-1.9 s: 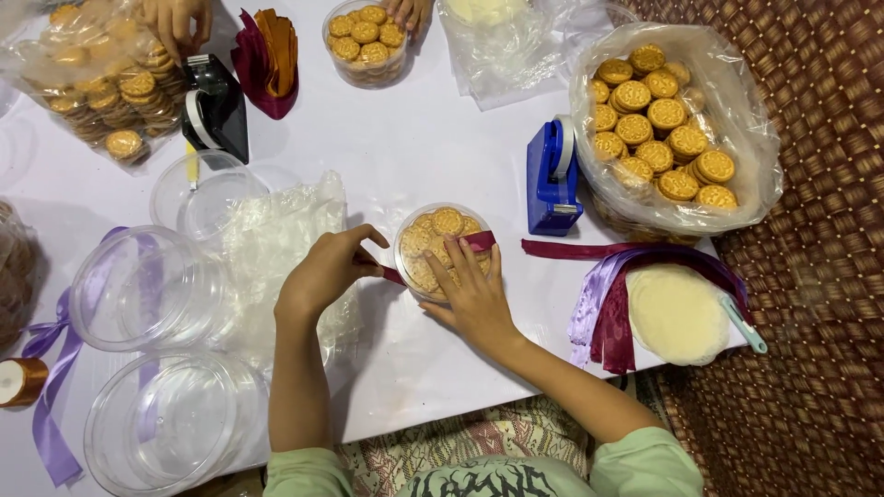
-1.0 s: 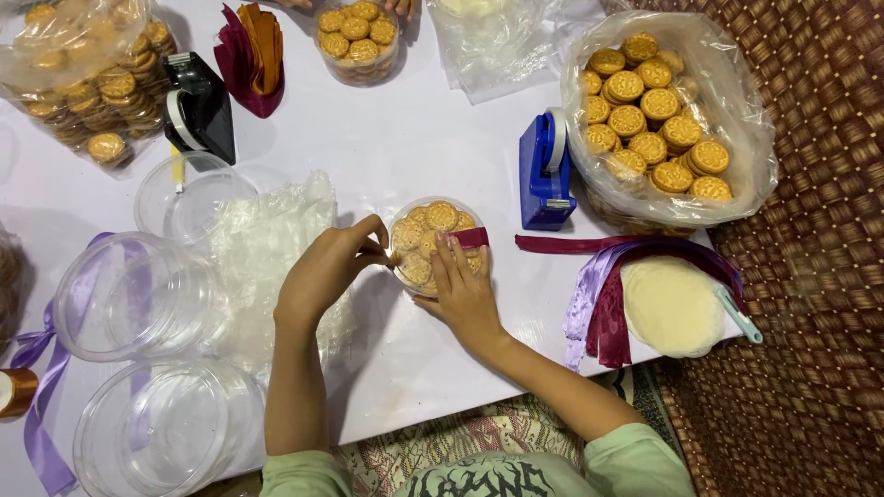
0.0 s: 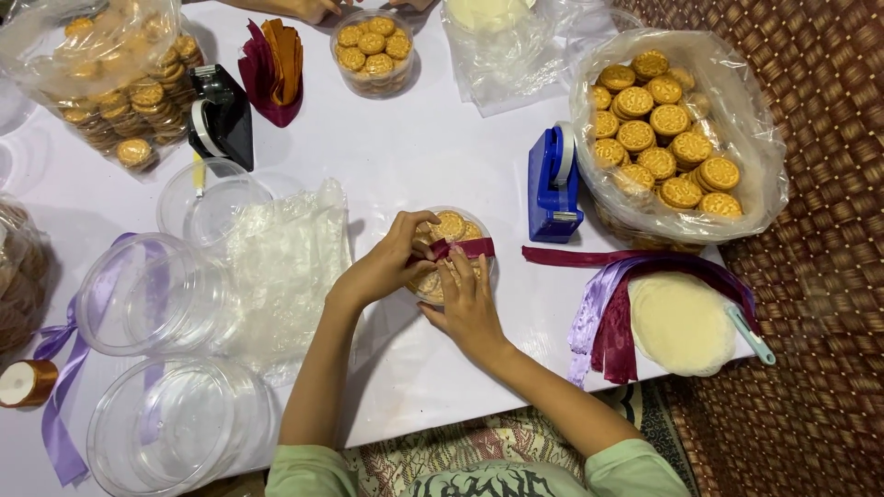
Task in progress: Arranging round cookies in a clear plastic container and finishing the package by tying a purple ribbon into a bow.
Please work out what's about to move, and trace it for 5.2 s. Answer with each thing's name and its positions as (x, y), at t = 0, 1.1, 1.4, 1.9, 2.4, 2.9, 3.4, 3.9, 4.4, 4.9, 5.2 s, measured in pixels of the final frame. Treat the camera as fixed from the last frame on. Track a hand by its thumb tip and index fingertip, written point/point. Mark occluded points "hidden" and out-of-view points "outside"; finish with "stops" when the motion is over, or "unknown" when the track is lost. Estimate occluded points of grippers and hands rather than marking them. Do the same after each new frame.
left hand: (432, 266)/(437, 223) (416, 256)/(421, 218) (434, 240)/(424, 221) (453, 264)/(451, 253) (419, 298)/(449, 262) (419, 290)/(450, 252) (428, 253)/(419, 212) (435, 258)/(412, 214) stops
right hand: (421, 303)/(440, 265) (420, 302)/(441, 276) (420, 302)/(442, 283) (421, 306)/(448, 287) (426, 302)/(446, 284) (424, 303)/(439, 280) (419, 300)/(443, 279) (419, 301)/(444, 281) (527, 238)/(542, 223) (564, 203)/(570, 196) (567, 196)/(584, 195)

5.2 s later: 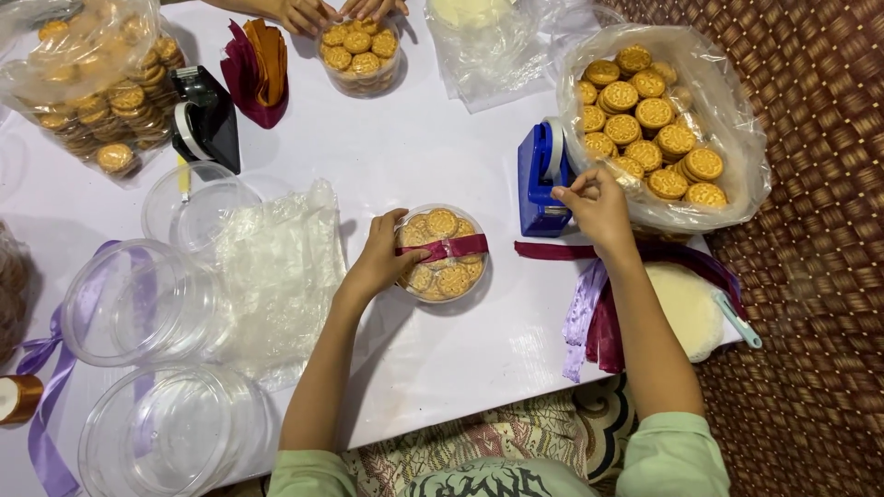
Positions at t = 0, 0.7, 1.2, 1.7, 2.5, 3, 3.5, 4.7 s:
right hand: (559, 189)/(575, 187) (554, 238)/(573, 211) (505, 266)/(518, 215) (437, 264)/(449, 216) (436, 268)/(440, 225) (438, 267)/(426, 220) (443, 270)/(446, 213) (412, 288)/(428, 238)

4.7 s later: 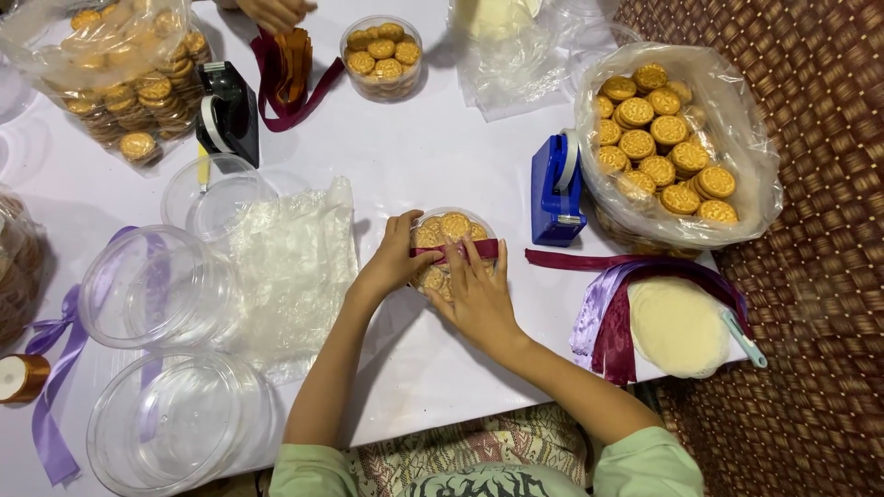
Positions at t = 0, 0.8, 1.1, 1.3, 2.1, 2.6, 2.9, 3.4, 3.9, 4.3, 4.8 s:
maroon satin ribbon strip: (597, 262) (597, 262) (597, 262) (597, 262) (635, 266) (591, 216) (466, 237) (382, 160) (436, 170) (477, 181) (473, 216)
left hand: (442, 258)/(420, 214) (440, 259)/(420, 215) (440, 259)/(421, 215) (443, 260)/(422, 216) (472, 315)/(468, 231) (472, 258)/(471, 201) (436, 249)/(414, 161) (428, 214)/(391, 153) (457, 241)/(450, 226) (485, 277)/(473, 223) (469, 228)/(471, 222)
right hand: (426, 290)/(445, 241) (408, 323)/(446, 270) (412, 294)/(446, 244) (417, 306)/(452, 248) (569, 268)/(559, 257) (580, 190)/(562, 186) (502, 174)/(486, 173) (447, 195)/(445, 181) (481, 191)/(480, 180) (503, 160)/(527, 132) (486, 196)/(456, 164)

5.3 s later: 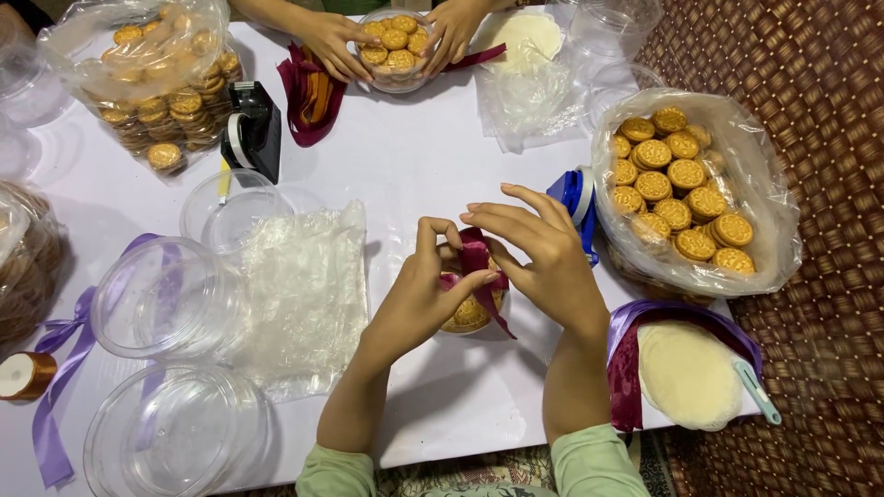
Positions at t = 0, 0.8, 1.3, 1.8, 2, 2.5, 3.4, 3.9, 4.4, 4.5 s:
maroon satin ribbon strip: (478, 265) (466, 263) (499, 237) (494, 247) (502, 244) (485, 258) (479, 261) (479, 274) (461, 243) (458, 254)
left hand: (495, 274)/(461, 249) (474, 267)/(432, 236) (493, 289)/(455, 258) (491, 280)/(453, 257) (497, 296)/(462, 271) (477, 275)/(481, 278) (472, 268)/(478, 249) (471, 254)/(475, 238) (450, 231)/(455, 217) (450, 227)/(454, 214)
right hand: (485, 241)/(467, 223) (481, 248)/(460, 236) (520, 195)/(501, 177) (507, 213)/(482, 208) (520, 195)/(496, 185) (488, 249)/(468, 221) (478, 237)/(469, 231) (472, 238)/(455, 230) (479, 250)/(488, 243) (475, 257)/(457, 252)

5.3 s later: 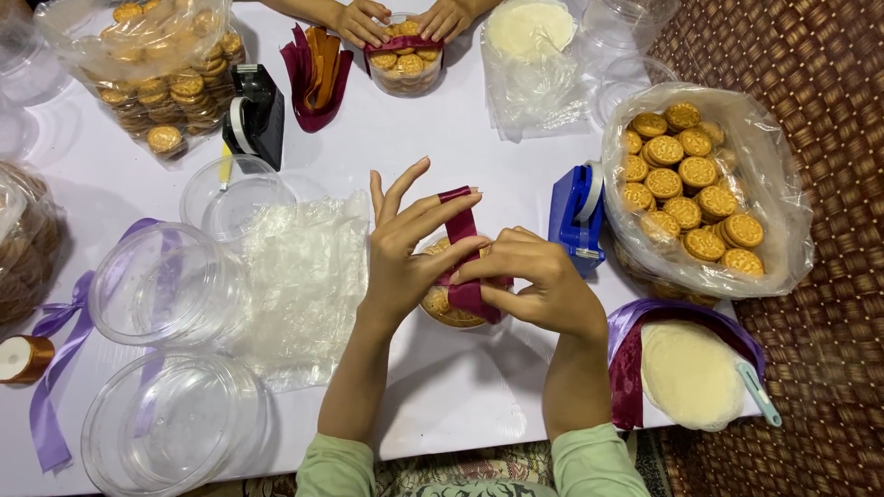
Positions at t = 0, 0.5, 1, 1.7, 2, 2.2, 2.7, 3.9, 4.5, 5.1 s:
maroon satin ribbon strip: (464, 257) (478, 277) (523, 260) (517, 264) (498, 269) (491, 286) (450, 285) (475, 253) (480, 248) (470, 282)
left hand: (488, 241)/(476, 196) (500, 263)/(494, 198) (504, 280)/(510, 235) (521, 326)/(522, 305) (516, 320)/(518, 269) (508, 320)/(509, 262) (474, 351)/(470, 255) (492, 278)/(478, 213) (499, 267)/(494, 226) (495, 323)/(489, 251)
right hand: (474, 281)/(453, 279) (489, 273)/(492, 269) (529, 225)/(550, 223) (511, 212)/(535, 200) (505, 220)/(522, 209) (501, 218)/(497, 204) (465, 280)/(484, 256) (524, 317)/(531, 312) (464, 263)/(489, 276) (533, 249)/(529, 225)

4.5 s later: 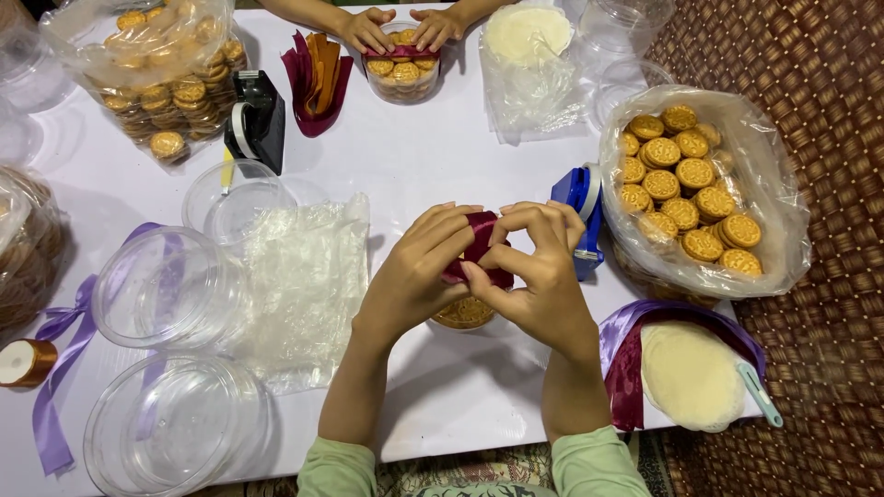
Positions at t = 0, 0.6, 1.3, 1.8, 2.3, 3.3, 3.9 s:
maroon satin ribbon strip: (478, 248) (468, 282) (428, 298) (433, 291) (438, 268) (454, 278) (439, 272)
left hand: (497, 267)/(492, 227) (493, 322)/(486, 250) (443, 366)/(445, 276) (445, 355)/(440, 263) (474, 303)/(453, 236) (485, 304)/(470, 247) (476, 309)/(456, 236)
right hand: (462, 263)/(487, 276) (530, 248)/(525, 225) (422, 311)/(416, 292) (504, 289)/(507, 282) (460, 296)/(469, 246) (484, 296)/(473, 294) (476, 283)/(485, 250)

